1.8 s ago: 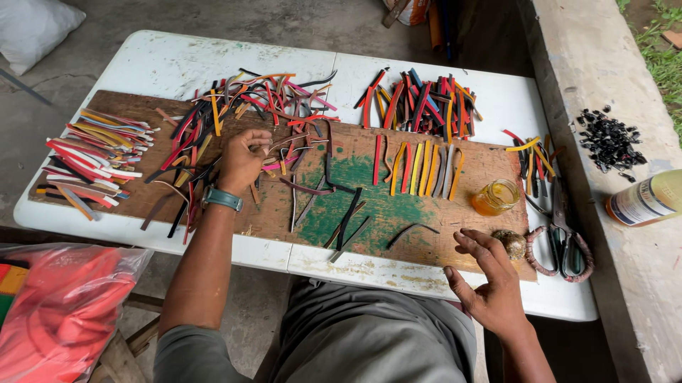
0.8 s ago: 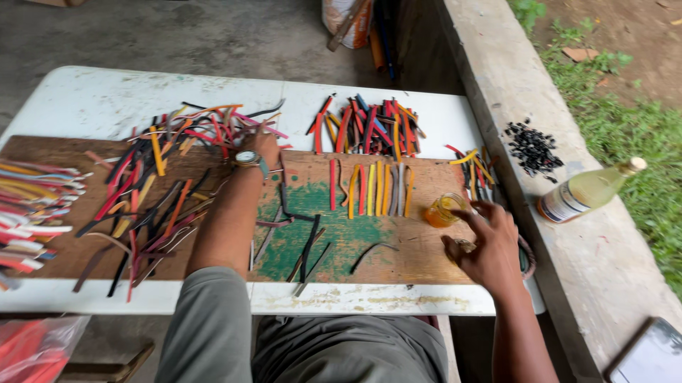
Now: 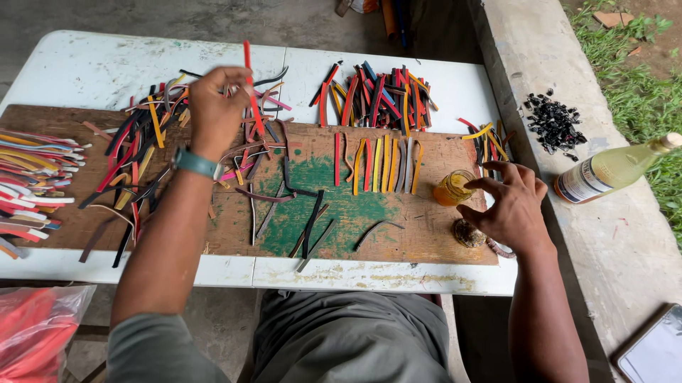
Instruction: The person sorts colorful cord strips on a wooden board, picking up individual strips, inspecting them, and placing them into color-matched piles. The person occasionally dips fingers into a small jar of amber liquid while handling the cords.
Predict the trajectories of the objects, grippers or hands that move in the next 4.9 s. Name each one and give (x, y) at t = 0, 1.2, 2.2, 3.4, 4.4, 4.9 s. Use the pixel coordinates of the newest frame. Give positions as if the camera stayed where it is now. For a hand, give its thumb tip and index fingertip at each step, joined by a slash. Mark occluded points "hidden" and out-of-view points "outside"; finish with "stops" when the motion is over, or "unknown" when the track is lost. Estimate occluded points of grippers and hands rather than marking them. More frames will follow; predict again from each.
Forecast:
red cord strip: (253, 89) (391, 247) (392, 254) (389, 240) (388, 209) (389, 211)
left hand: (249, 88)/(249, 73) (394, 241)/(407, 211) (386, 259)/(394, 236) (386, 253)/(398, 212) (388, 238)/(391, 188) (384, 247)/(390, 195)
right hand: (461, 210)/(470, 189) (425, 279)/(423, 225) (472, 206)/(473, 195) (416, 307)/(401, 259) (408, 283)/(408, 250) (473, 204)/(476, 196)

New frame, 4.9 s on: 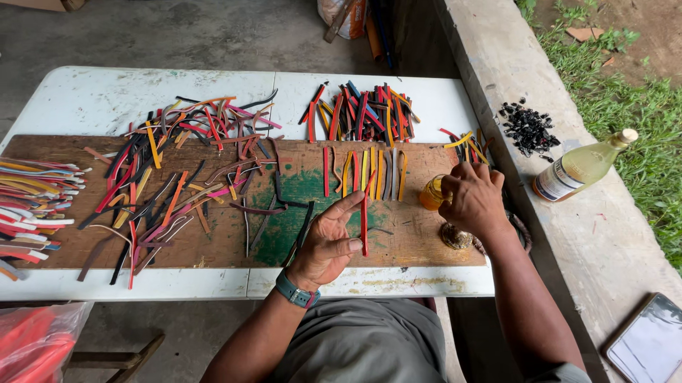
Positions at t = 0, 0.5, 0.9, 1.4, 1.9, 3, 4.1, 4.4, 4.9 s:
red cord strip: (364, 216) (372, 222) (374, 224) (321, 168) (314, 172) stops
black cord strip: hidden hidden hidden hidden hidden hidden hidden (159, 168) (326, 240)
left hand: (356, 247)/(361, 198) (364, 250)/(374, 200) (361, 254)/(376, 204) (319, 186)/(319, 151) (320, 182)/(310, 149) (167, 176)/(170, 167) (147, 137)/(140, 136) (146, 146)/(137, 145) (321, 233)/(323, 212)
right hand: (445, 205)/(447, 197) (390, 300)/(373, 258) (387, 286)/(375, 246) (447, 243)/(462, 203) (445, 249)/(464, 209) (381, 263)/(386, 225) (424, 217)/(432, 197) (430, 218)/(434, 192) (433, 231)/(440, 200)

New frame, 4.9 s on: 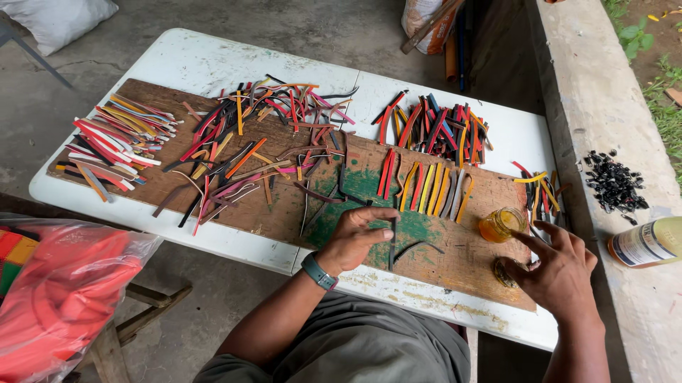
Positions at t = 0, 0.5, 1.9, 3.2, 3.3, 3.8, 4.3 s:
black cord strip: (392, 243) (420, 256) (426, 261) (447, 237) (451, 238) (477, 273) (474, 262)
left hand: (389, 235)/(396, 215) (411, 254)/(427, 227) (414, 261)/(431, 230) (427, 265)/(446, 210) (430, 266)/(449, 210) (468, 281)/(488, 255) (372, 184)/(382, 176)
right hand: (502, 265)/(518, 235) (489, 297)/(470, 233) (440, 310)/(437, 263) (433, 317)/(435, 279) (434, 319)/(437, 279) (569, 324)/(591, 297) (538, 274)/(555, 261)

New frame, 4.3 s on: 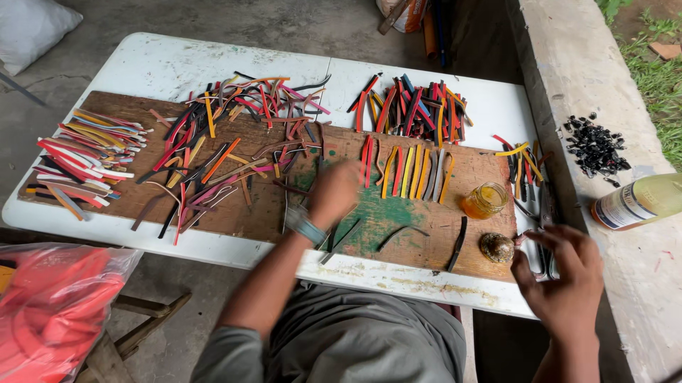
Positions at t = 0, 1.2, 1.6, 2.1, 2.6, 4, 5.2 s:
short gray cord strip: hidden hidden hidden hidden (293, 104) (484, 129) hidden
left hand: (353, 178)/(362, 169) (271, 126)/(273, 112) (266, 132)/(269, 130) (312, 142)/(318, 139) (293, 97)/(293, 96) (313, 128)/(311, 122) (217, 142)/(214, 135)
right hand: (519, 253)/(534, 239) (494, 224)/(495, 210) (496, 222)/(504, 209) (506, 218)/(516, 202) (520, 227)/(531, 208) (555, 196)/(572, 180) (502, 154)/(517, 131)

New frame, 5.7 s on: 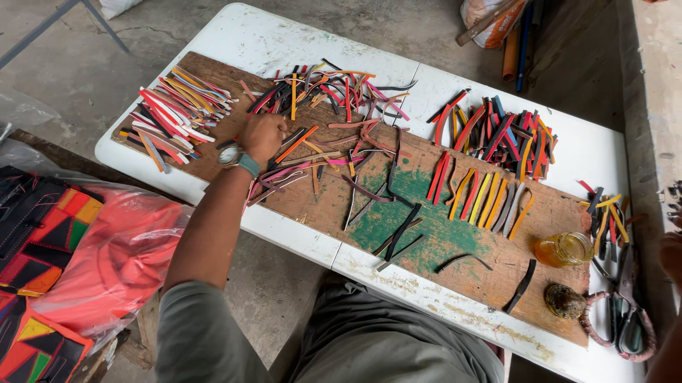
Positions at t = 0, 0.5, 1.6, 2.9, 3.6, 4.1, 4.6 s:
dark brown cord strip: hidden (283, 123) (476, 260) (488, 277) (499, 259) (506, 241) (516, 267)
left hand: (282, 133)/(283, 131) (283, 122)/(282, 113) (474, 252)/(482, 237) (473, 268)/(495, 240) (479, 262)/(493, 228) (488, 269)/(498, 209) (489, 293)/(515, 226)
right hand: (639, 227)/(668, 214) (646, 253)/(674, 240) (545, 305)/(531, 254) (505, 312)/(513, 263) (492, 311)/(501, 254) (484, 316)/(500, 272) (494, 348)/(494, 297)

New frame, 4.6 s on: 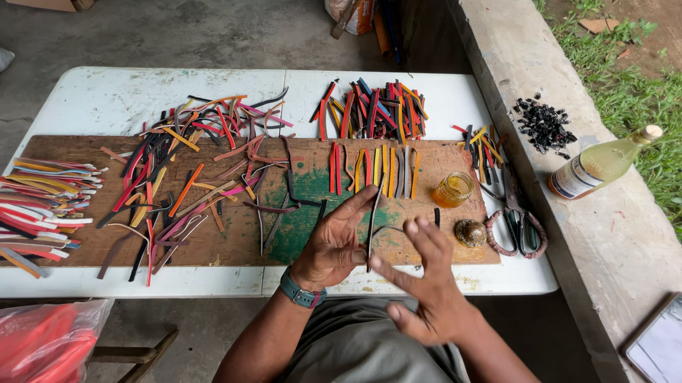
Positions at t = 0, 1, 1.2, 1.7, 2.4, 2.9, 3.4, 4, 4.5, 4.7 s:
dark brown cord strip: (372, 226) (422, 237) (416, 235) stops
black cord strip: hidden hidden hidden hidden hidden hidden (188, 172) (321, 211) (350, 233) (365, 243)
left hand: (366, 256)/(374, 189) (414, 254)/(427, 215) (414, 250)/(415, 208) (244, 194)/(243, 190) (175, 179)/(173, 176) (186, 163)/(179, 164) (174, 139)/(170, 136) (315, 202)/(314, 175) (343, 223)/(352, 188) (360, 238)/(371, 202)
right hand: (388, 301)/(371, 258) (525, 241)/(528, 201) (516, 241)/(517, 207) (457, 219)/(466, 197) (441, 223)/(451, 203) (472, 208)/(478, 184) (440, 205)/(448, 187) (455, 207)/(459, 183) (422, 258)/(416, 206) (399, 263)/(392, 208)

